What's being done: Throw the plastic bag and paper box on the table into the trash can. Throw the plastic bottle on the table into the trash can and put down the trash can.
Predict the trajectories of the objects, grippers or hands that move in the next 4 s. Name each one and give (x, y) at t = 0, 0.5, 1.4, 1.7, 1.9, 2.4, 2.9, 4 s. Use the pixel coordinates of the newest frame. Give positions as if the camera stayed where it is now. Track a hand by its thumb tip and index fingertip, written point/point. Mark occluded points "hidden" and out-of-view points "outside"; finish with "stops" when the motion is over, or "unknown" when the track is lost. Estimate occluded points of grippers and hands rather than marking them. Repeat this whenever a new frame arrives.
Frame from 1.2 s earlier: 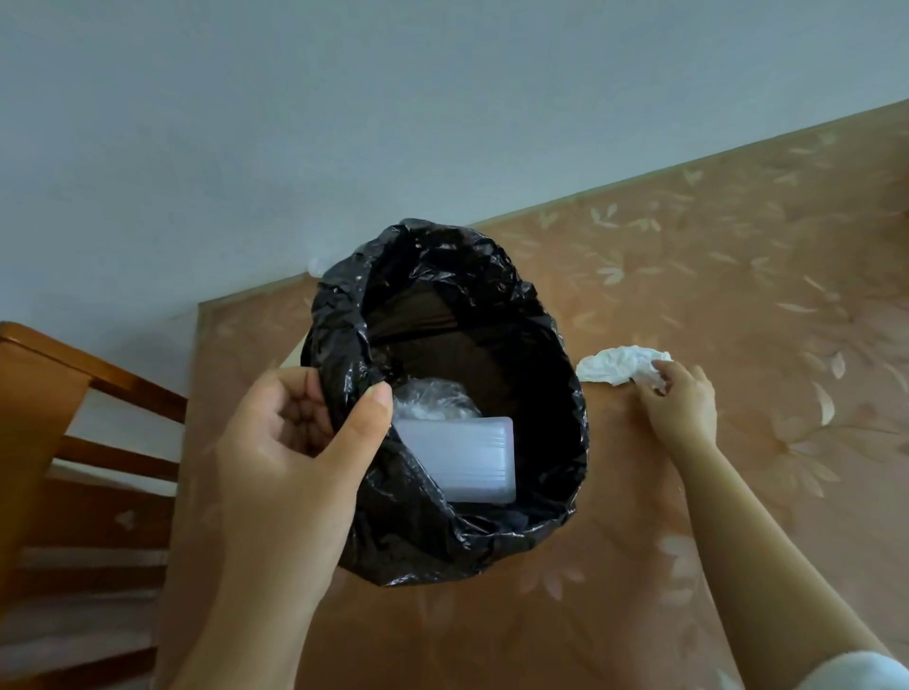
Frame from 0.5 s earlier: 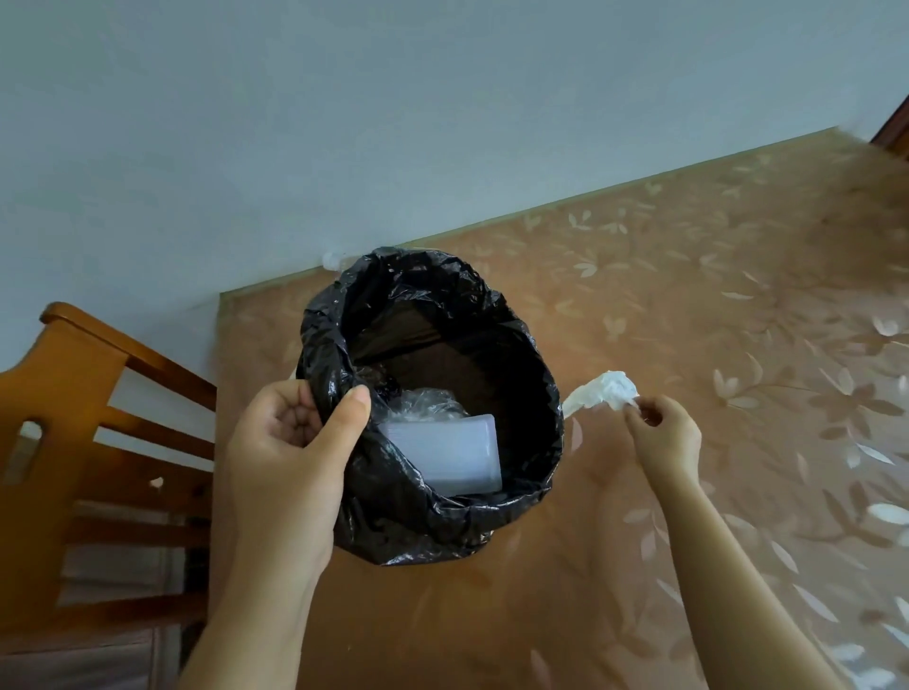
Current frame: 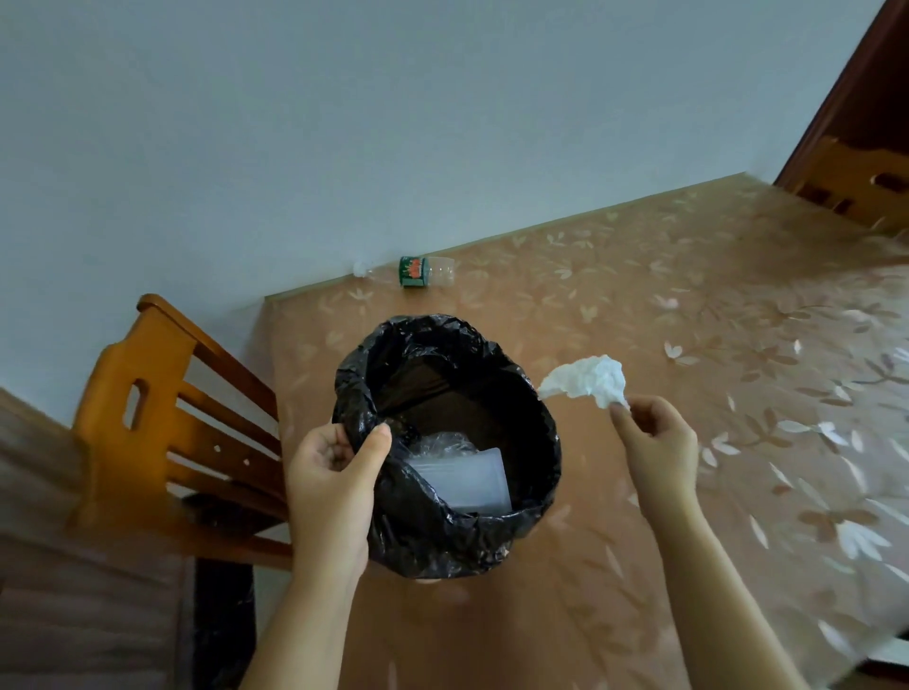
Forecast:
trash can with black liner: (447, 444) (325, 621) outside outside outside outside (98, 193) (239, 216)
crumpled white tissue: (587, 380) (317, 616) outside outside outside outside (96, 201) (235, 218)
left hand: (382, 423)/(375, 430) (231, 603)/(213, 622) outside outside outside outside (71, 178)/(70, 190) (217, 203)/(210, 212)
right hand: (615, 404)/(614, 406) (436, 538)/(427, 512) outside (55, 551)/(68, 515) (80, 459)/(88, 429) (171, 323)/(184, 301) (292, 301)/(307, 286) (397, 273)/(407, 250)

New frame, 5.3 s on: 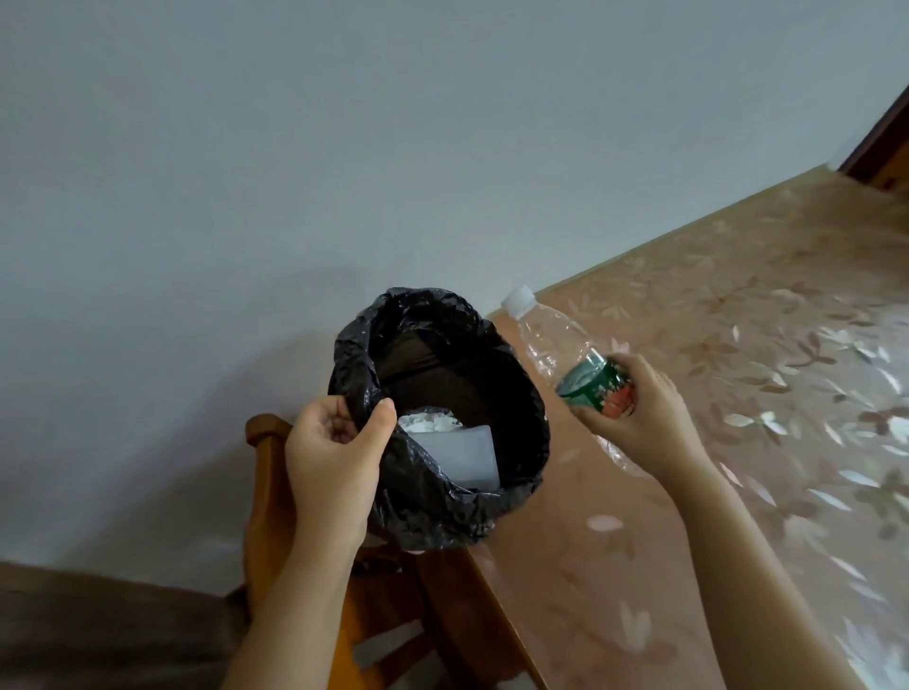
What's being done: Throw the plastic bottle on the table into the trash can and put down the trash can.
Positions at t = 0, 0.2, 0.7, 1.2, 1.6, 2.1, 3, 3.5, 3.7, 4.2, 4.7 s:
trash can with black liner: (439, 417) (438, 464) (439, 568) (465, 654) outside hidden hidden hidden outside outside outside
crumpled white tissue: (429, 423) (427, 469) (425, 545) (422, 649) outside hidden hidden hidden hidden outside outside
clear plastic bottle with green label: (585, 378) (560, 417) (461, 510) (501, 611) outside hidden hidden hidden outside outside outside
left hand: (391, 395)/(376, 403) (388, 437)/(369, 444) (368, 527)/(351, 549) (380, 598)/(369, 629) outside unknown
right hand: (574, 407)/(601, 358) (556, 460)/(572, 389) (459, 514)/(466, 449) (669, 649)/(686, 607) outside unknown

